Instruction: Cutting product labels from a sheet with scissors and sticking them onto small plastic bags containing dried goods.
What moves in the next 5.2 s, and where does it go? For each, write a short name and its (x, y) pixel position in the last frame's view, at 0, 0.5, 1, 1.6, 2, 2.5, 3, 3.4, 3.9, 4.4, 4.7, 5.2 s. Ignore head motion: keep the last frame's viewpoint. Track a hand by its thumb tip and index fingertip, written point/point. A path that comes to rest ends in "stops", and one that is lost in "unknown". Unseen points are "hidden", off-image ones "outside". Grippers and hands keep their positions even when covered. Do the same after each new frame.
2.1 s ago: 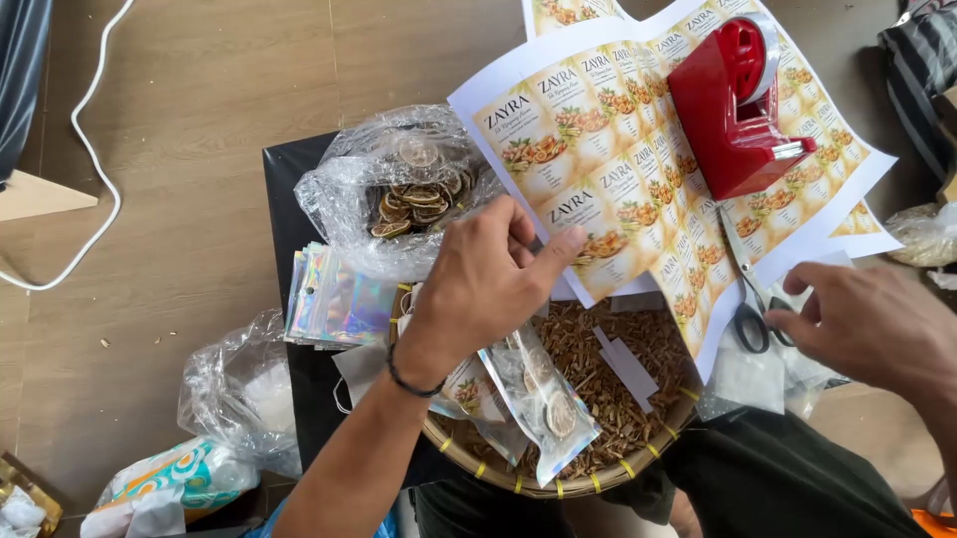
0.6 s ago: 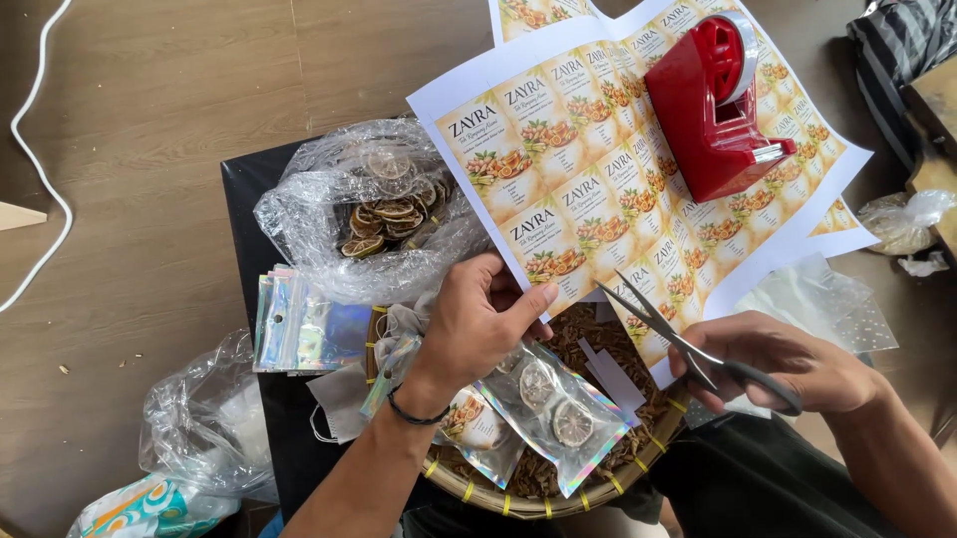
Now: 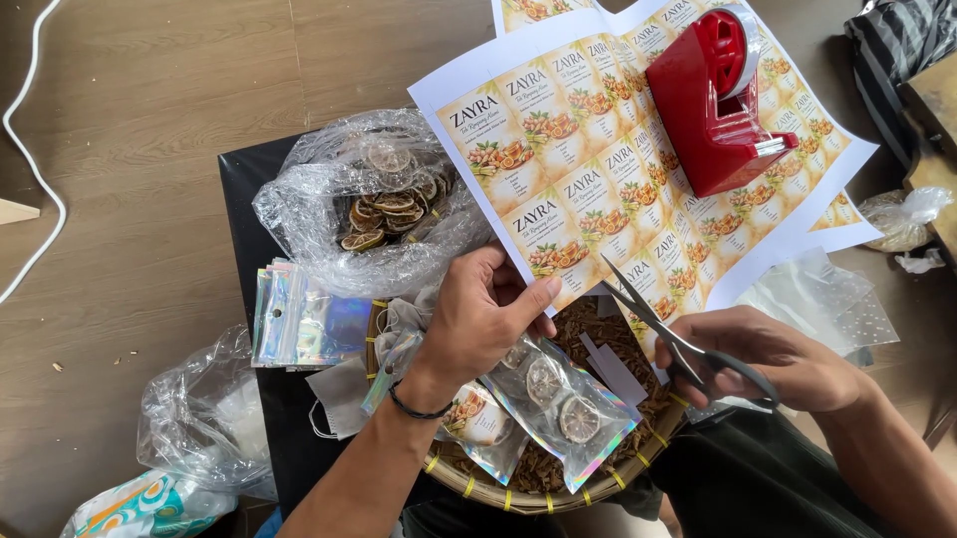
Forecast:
black-handled scissors: (668, 336) (650, 332) (643, 326) (639, 324) stops
right hand: (722, 382)/(660, 377) (684, 379)/(645, 376) (678, 371)/(627, 356) (668, 370)/(626, 358) (670, 368)/(625, 361) (669, 367)/(634, 374) (663, 371)/(634, 373) (662, 367)/(629, 366) (661, 364)/(629, 366) (656, 360)/(629, 358) (660, 359)/(624, 350) (666, 356)/(629, 345)

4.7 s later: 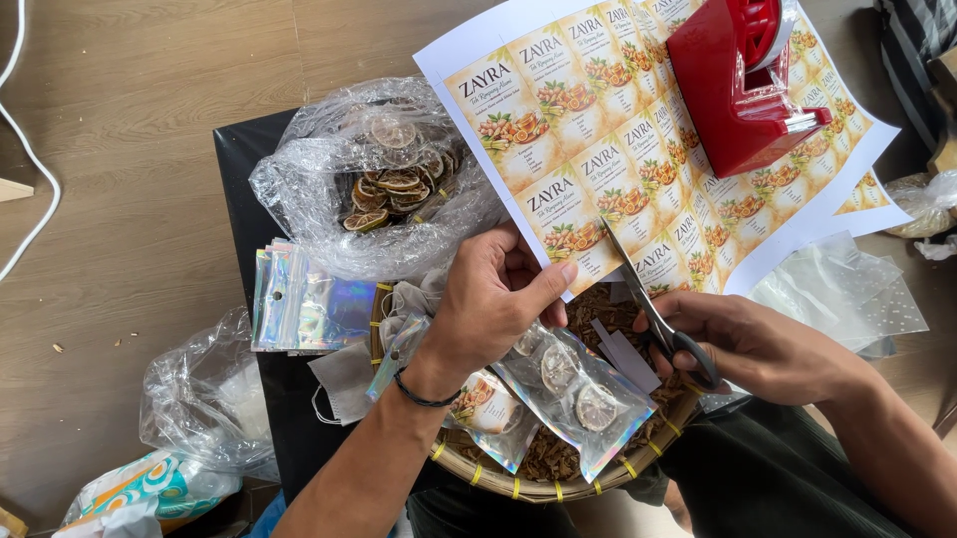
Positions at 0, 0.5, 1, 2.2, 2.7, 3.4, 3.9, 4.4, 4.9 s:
left hand: (575, 267)/(563, 276) (576, 267)/(566, 278) (576, 267)/(562, 286) (576, 265)/(559, 300) stops

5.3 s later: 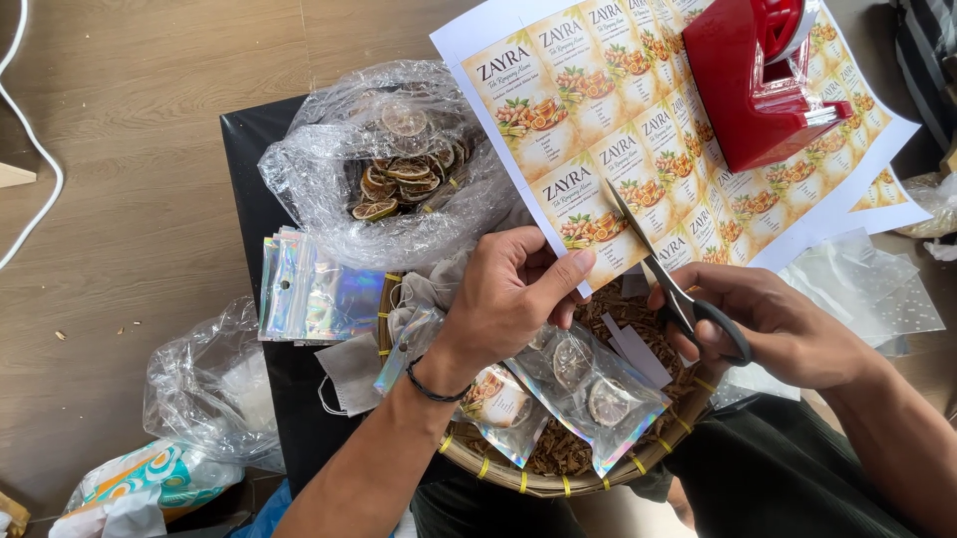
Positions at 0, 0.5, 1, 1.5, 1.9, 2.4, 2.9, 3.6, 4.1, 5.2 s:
black-handled scissors: (665, 278) (658, 266) stops
right hand: (700, 331)/(651, 315) (687, 319)/(646, 299) (682, 316)/(642, 296) (679, 315)/(644, 298) (679, 317)/(645, 298) (674, 318)/(645, 298) (671, 308)/(640, 288) (669, 309)/(640, 290) (674, 306)/(641, 290) (679, 311)/(643, 295)

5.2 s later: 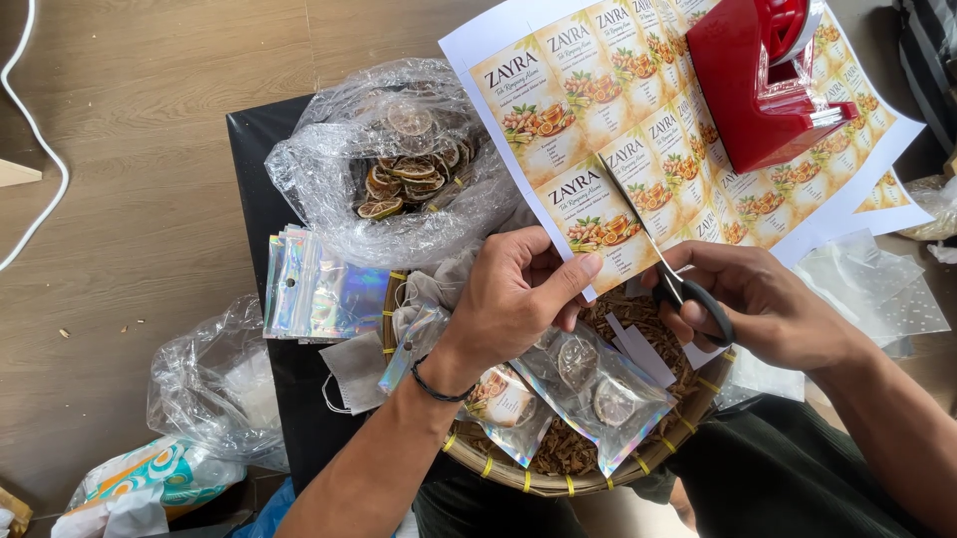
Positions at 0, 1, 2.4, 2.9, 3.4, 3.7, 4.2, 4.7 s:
black-handled scissors: (662, 262) (634, 245) (560, 228) (480, 226) (478, 244) (477, 251) (467, 248) (476, 244)
left hand: (601, 262)/(582, 287) (605, 286)/(581, 293) (574, 281)/(584, 216) (475, 286)/(503, 245) (472, 305)/(488, 269) (454, 310)/(485, 273) (422, 299)/(482, 266) (412, 282)/(471, 267)
right hand: (682, 311)/(646, 294) (632, 313)/(611, 274) (590, 326)/(550, 227) (613, 305)/(613, 304) (589, 276)/(588, 243) (602, 284)/(588, 273) (618, 295)/(610, 282) (645, 289)/(630, 270)

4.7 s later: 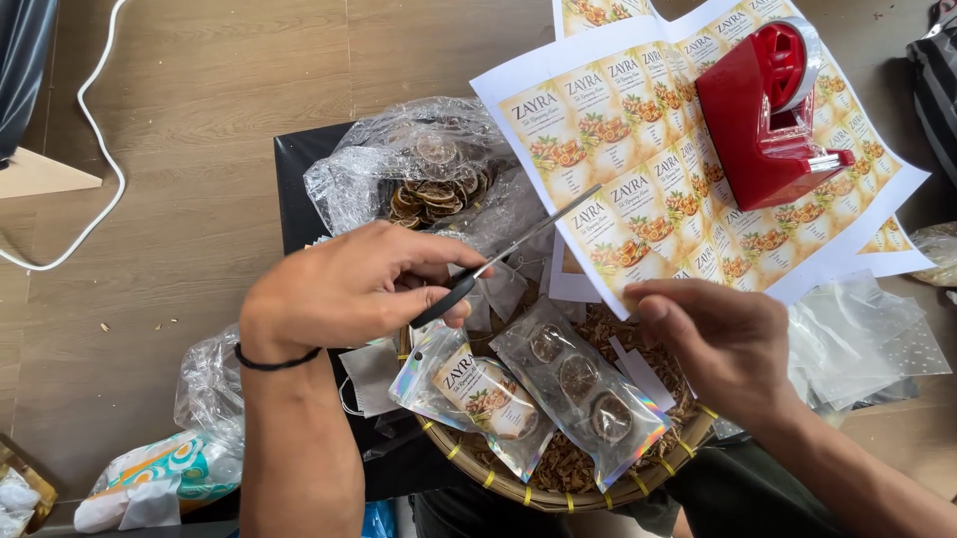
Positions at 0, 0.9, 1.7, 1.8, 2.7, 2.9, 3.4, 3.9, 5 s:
black-handled scissors: (493, 260) (486, 263) (490, 273) (490, 273) (500, 278) (488, 264) (460, 274) (457, 283) (483, 264)
left hand: (435, 290)/(488, 281) (463, 302)/(478, 300) (451, 320)/(476, 301) (445, 317)/(475, 304) (469, 342)/(505, 297) (455, 324)/(505, 276) (445, 314)/(474, 297) (431, 325)/(464, 317) (472, 303)/(478, 306)
right hand: (646, 309)/(634, 292) (615, 302)/(619, 288) (618, 301)/(625, 274) (617, 300)/(624, 273) (619, 299)/(624, 270) (618, 299)/(624, 270) (625, 299)/(631, 269) (640, 295)/(642, 261) (632, 302)/(639, 271)

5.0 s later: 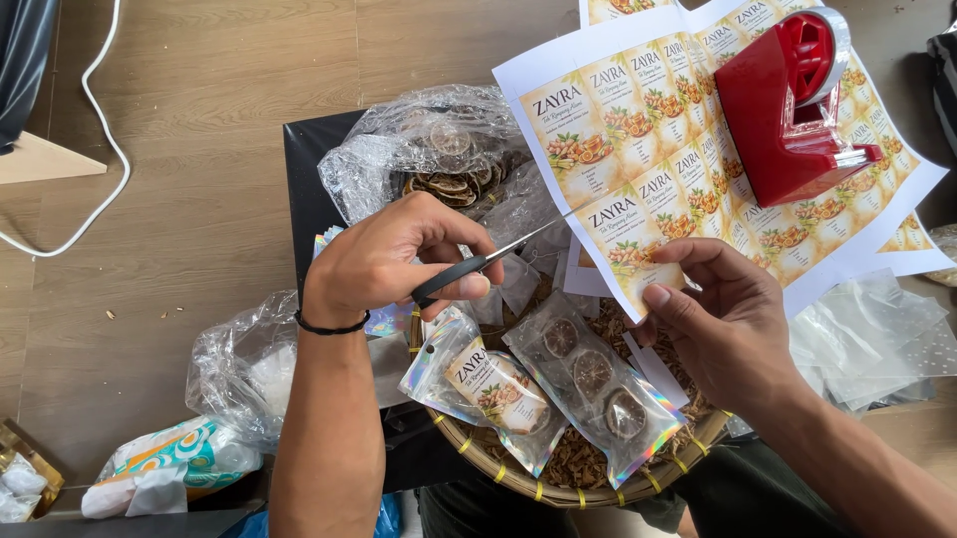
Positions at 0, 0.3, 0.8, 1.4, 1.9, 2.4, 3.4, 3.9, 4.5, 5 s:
left hand: (489, 292)/(494, 295) (490, 286)/(495, 295) (492, 285)/(496, 290) (497, 281)/(497, 287) (497, 282)/(497, 288) (498, 287)/(497, 288) (493, 281)/(499, 282) (493, 273)/(498, 283) stops

